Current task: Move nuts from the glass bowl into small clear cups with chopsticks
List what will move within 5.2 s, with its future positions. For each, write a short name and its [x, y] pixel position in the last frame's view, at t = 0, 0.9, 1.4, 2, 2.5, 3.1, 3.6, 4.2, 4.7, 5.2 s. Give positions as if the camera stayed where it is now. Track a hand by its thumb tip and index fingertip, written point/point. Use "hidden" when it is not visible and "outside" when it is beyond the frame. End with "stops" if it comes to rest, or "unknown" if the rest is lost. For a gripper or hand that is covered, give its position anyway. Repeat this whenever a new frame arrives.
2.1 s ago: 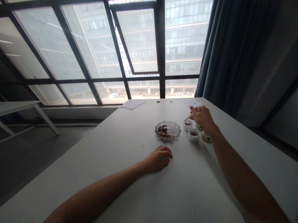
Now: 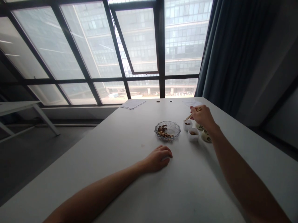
pair of wooden chopsticks: [192, 115] [178, 123] [178, 124] [178, 123] [178, 123] [178, 121] [177, 122] [180, 120] [177, 123] [178, 122]
right hand: [190, 107]/[190, 114] [172, 118]/[176, 125] [173, 118]/[176, 125] [173, 117]/[177, 125] [172, 116]/[176, 124] [173, 115]/[177, 121] [172, 119]/[175, 124] [175, 113]/[177, 120] [172, 118]/[175, 124] [172, 115]/[175, 123]

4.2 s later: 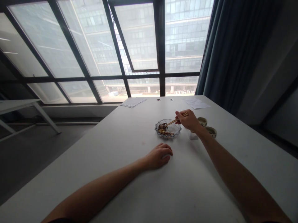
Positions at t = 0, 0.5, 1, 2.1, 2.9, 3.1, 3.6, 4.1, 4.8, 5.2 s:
pair of wooden chopsticks: [178, 119] [175, 122] [177, 121] [179, 118] [181, 120] [180, 121] [181, 120] [187, 117] [179, 122] [181, 120]
small dark nut: hidden hidden hidden [168, 123] [174, 127] [173, 127] [173, 127] [177, 124] hidden hidden
right hand: [173, 112]/[175, 119] [170, 118]/[173, 123] [171, 115]/[173, 122] [175, 111]/[177, 118] [176, 113]/[179, 121] [175, 114]/[178, 121] [176, 113]/[179, 120] [184, 108]/[185, 116] [175, 116]/[177, 122] [176, 112]/[179, 119]

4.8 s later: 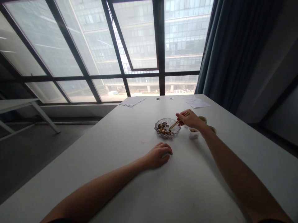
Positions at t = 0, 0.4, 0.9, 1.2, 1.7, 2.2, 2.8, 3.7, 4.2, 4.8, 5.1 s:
pair of wooden chopsticks: [179, 121] [181, 119] [180, 121] [185, 115] [195, 109] [178, 122] [187, 113] [192, 111] [179, 123] [197, 112] [196, 113]
small dark nut: hidden hidden [171, 131] [173, 123] hidden hidden hidden hidden hidden hidden hidden
small brown nut: hidden hidden hidden hidden hidden [168, 132] [173, 121] hidden hidden hidden hidden
small brown nut: hidden hidden hidden hidden hidden hidden hidden hidden [170, 133] [183, 122] hidden
right hand: [175, 115]/[177, 121] [176, 111]/[179, 118] [175, 112]/[178, 121] [182, 105]/[184, 114] [191, 100]/[193, 108] [172, 118]/[176, 123] [183, 104]/[185, 112] [188, 102]/[190, 109] [174, 115]/[178, 122] [190, 102]/[194, 110] [188, 105]/[193, 112]

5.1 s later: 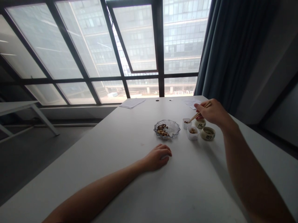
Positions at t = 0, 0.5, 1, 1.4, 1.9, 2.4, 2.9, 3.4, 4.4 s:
pair of wooden chopsticks: [199, 113] [181, 119] [179, 121] [182, 119] [195, 112] [189, 114] [187, 115] [185, 116] [181, 120]
right hand: [191, 105]/[196, 112] [176, 112]/[179, 118] [174, 114]/[178, 121] [178, 109]/[180, 118] [191, 103]/[193, 111] [184, 107]/[187, 113] [182, 108]/[184, 115] [180, 110]/[183, 116] [177, 114]/[181, 122]

